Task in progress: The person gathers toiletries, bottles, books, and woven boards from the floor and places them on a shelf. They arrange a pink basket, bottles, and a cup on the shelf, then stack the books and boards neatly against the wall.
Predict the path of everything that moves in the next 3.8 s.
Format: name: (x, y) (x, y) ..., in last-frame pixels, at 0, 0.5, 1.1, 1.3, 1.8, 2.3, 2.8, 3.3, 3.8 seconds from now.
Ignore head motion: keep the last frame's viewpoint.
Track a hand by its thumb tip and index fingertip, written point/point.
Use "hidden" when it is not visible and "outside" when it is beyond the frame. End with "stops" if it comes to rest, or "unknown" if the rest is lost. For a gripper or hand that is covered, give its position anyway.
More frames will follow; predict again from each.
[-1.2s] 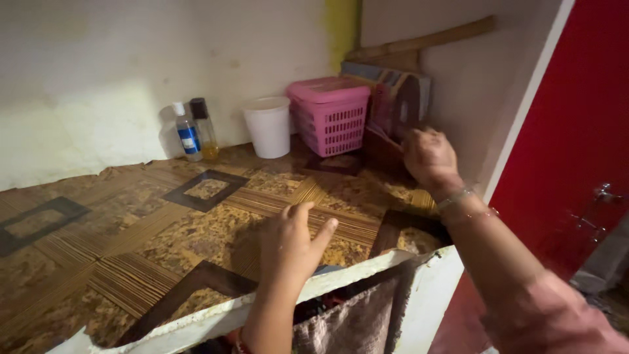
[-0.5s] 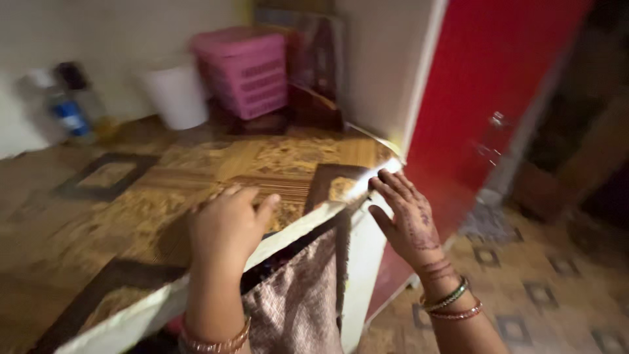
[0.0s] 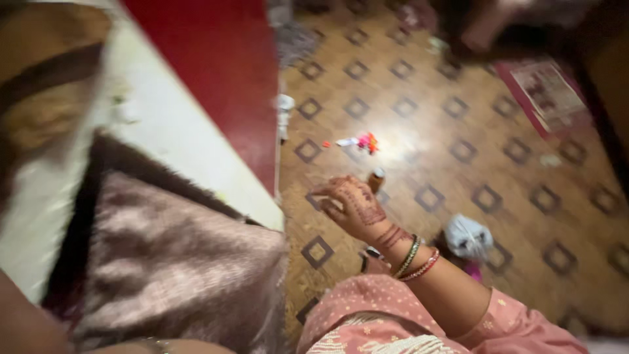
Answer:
white knotted plastic bag: (468, 237) (468, 237) (468, 237) (468, 237) (465, 247) (467, 241) (489, 168) (433, 117) (293, 58)
left hand: (97, 183)/(87, 176) (375, 215)/(367, 211) (408, 253)/(404, 250) (409, 254)/(408, 251) (390, 270)/(391, 265) (393, 265)/(392, 261) (448, 206)/(443, 151) (394, 174)/(335, 85) (126, 109)/(131, 118)
right hand: (321, 206)/(315, 194) (385, 258)/(382, 249) (450, 272)/(457, 267) (449, 270)/(468, 261) (454, 275)/(458, 272) (476, 261)/(486, 260) (497, 185)/(505, 176) (484, 53)/(487, 38) outside

